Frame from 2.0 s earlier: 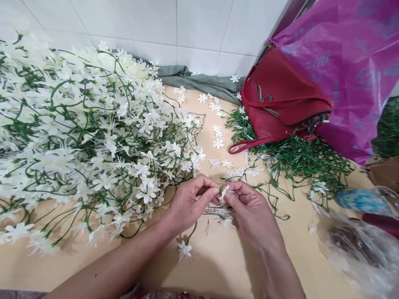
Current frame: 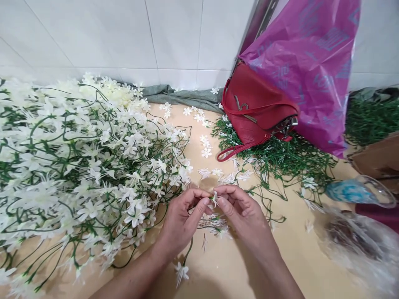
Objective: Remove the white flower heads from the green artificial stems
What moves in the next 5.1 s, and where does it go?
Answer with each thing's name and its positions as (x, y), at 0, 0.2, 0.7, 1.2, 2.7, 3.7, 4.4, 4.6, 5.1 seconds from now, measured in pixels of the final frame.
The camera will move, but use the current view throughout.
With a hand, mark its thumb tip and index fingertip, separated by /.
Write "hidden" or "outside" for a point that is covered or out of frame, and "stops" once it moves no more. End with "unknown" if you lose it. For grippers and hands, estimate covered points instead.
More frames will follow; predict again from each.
white flower head: (214, 198) (215, 198) (215, 200) (215, 200) (213, 201) (213, 202) (211, 202) (213, 198) (202, 176)
left hand: (208, 199)/(211, 200) (209, 200)/(212, 201) (209, 199)/(212, 201) (209, 200)/(213, 201) (208, 197)/(210, 201) (208, 199)/(209, 205) (207, 197)/(209, 206) (205, 195)/(209, 198) (199, 195)/(196, 180)
right hand: (216, 196)/(214, 193) (215, 198)/(213, 194) (215, 198)/(212, 195) (215, 197)/(212, 195) (214, 198)/(215, 195) (212, 197)/(214, 203) (209, 197)/(211, 202) (215, 193)/(216, 194) (230, 208)/(226, 211)

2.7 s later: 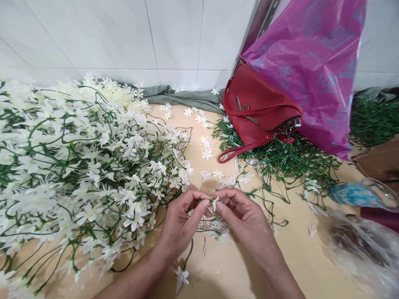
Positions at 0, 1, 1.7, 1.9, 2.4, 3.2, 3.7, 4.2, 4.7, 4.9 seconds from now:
white flower head: (214, 203) (214, 205) (212, 204) (214, 200) (203, 178) hidden hidden hidden hidden hidden
white flower head: (218, 174) (218, 174) (218, 174) (218, 174) (218, 174) (218, 174) (218, 174) (218, 174) (208, 196) (209, 198)
left hand: (209, 200)/(211, 203) (209, 201)/(210, 208) (207, 200)/(209, 209) (206, 198)/(209, 200) (200, 198)/(197, 182) (198, 194)/(201, 184) (197, 194)/(201, 186) (201, 198)/(208, 192) (206, 198)/(209, 195) (206, 197)/(207, 195)
right hand: (215, 201)/(216, 198) (213, 200)/(215, 206) (210, 200)/(212, 205) (216, 196)/(217, 197) (231, 211)/(227, 214) (237, 201)/(237, 209) (230, 185)/(226, 186) (225, 178)/(221, 177) (220, 208)/(206, 206) (230, 191)/(224, 191)

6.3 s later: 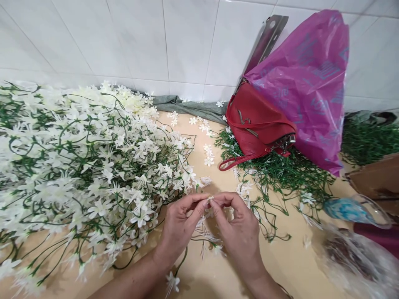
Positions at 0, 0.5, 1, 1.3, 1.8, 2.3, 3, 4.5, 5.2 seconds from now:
right hand: (213, 200)/(213, 201) (211, 201)/(214, 200) (214, 199)/(213, 202) (211, 200)/(215, 201) (211, 199)/(217, 191) (209, 200)/(211, 200) (212, 199)/(217, 200) (215, 199)/(211, 200) (212, 199)/(219, 196)

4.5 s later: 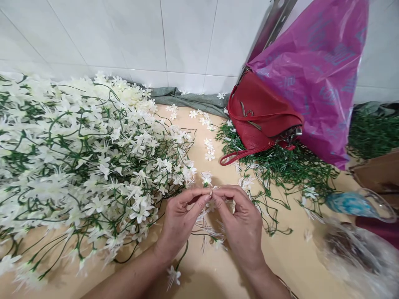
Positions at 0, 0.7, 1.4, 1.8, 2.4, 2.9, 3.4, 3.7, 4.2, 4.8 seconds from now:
white flower head: (213, 190) (214, 192) (215, 193) (227, 192) (226, 196) (225, 208) (230, 199) (223, 202) (219, 204) (219, 202)
left hand: (208, 198)/(213, 194) (209, 198)/(213, 193) (202, 190)/(206, 186) (203, 189)/(204, 183) (206, 192)/(213, 184) (216, 207)/(225, 196) (212, 199)/(214, 198) (211, 196)/(211, 201) (214, 199)/(213, 207) (215, 197)/(214, 207)
right hand: (216, 194)/(212, 196) (212, 194)/(220, 191) (218, 193)/(219, 198) (224, 190)/(226, 193) (222, 197)/(225, 198) (228, 208)/(230, 210) (232, 198)/(230, 195) (223, 201)/(224, 200) (218, 202)/(220, 203) (218, 200)/(219, 203)

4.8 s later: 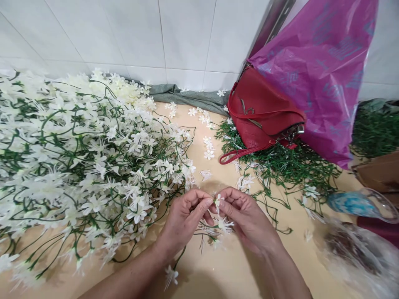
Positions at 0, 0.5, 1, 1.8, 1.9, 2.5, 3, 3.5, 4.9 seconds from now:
branched green artificial stem: (203, 229) (202, 229) (203, 229) (204, 227) (204, 227) (205, 226) (205, 229) (233, 211) (200, 223)
left hand: (213, 197)/(213, 206) (212, 195)/(211, 206) (211, 199)/(213, 207) (210, 199)/(211, 200) (211, 199)/(211, 202) (209, 200)/(211, 206) (211, 201)/(213, 205) (201, 217)/(218, 207) (207, 205)/(212, 198)
right hand: (216, 200)/(218, 202) (213, 199)/(216, 204) (214, 197)/(217, 201) (216, 198)/(217, 198) (215, 199)/(218, 200) (213, 199)/(217, 203) (230, 196)/(226, 192) (258, 177)/(259, 177) (217, 159)/(207, 153)

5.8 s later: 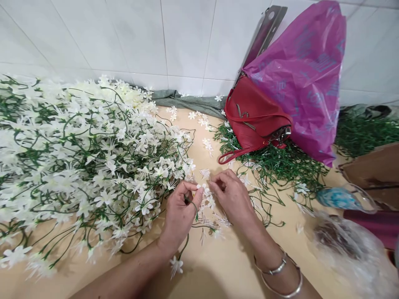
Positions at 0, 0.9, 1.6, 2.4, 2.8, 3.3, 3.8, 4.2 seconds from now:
branched green artificial stem: (198, 215) (193, 224) (193, 222) (198, 219) (200, 224) (203, 222) stops
white flower head: (201, 188) (201, 186) (206, 186) (223, 183) (216, 225) (226, 190) (221, 194) (219, 190)
left hand: (201, 187)/(198, 194) (200, 184)/(202, 190) (203, 188)/(207, 188) (207, 181)/(208, 179) (220, 201)/(220, 184) (214, 189)/(215, 187) (208, 182)/(207, 186) (210, 184)/(210, 189)
right hand: (213, 180)/(213, 185) (217, 181)/(222, 177) (209, 187)/(212, 185) (223, 182)/(222, 184) (214, 219)/(210, 224) (223, 188)/(222, 186) (219, 191)/(220, 191) (217, 187)/(218, 189)

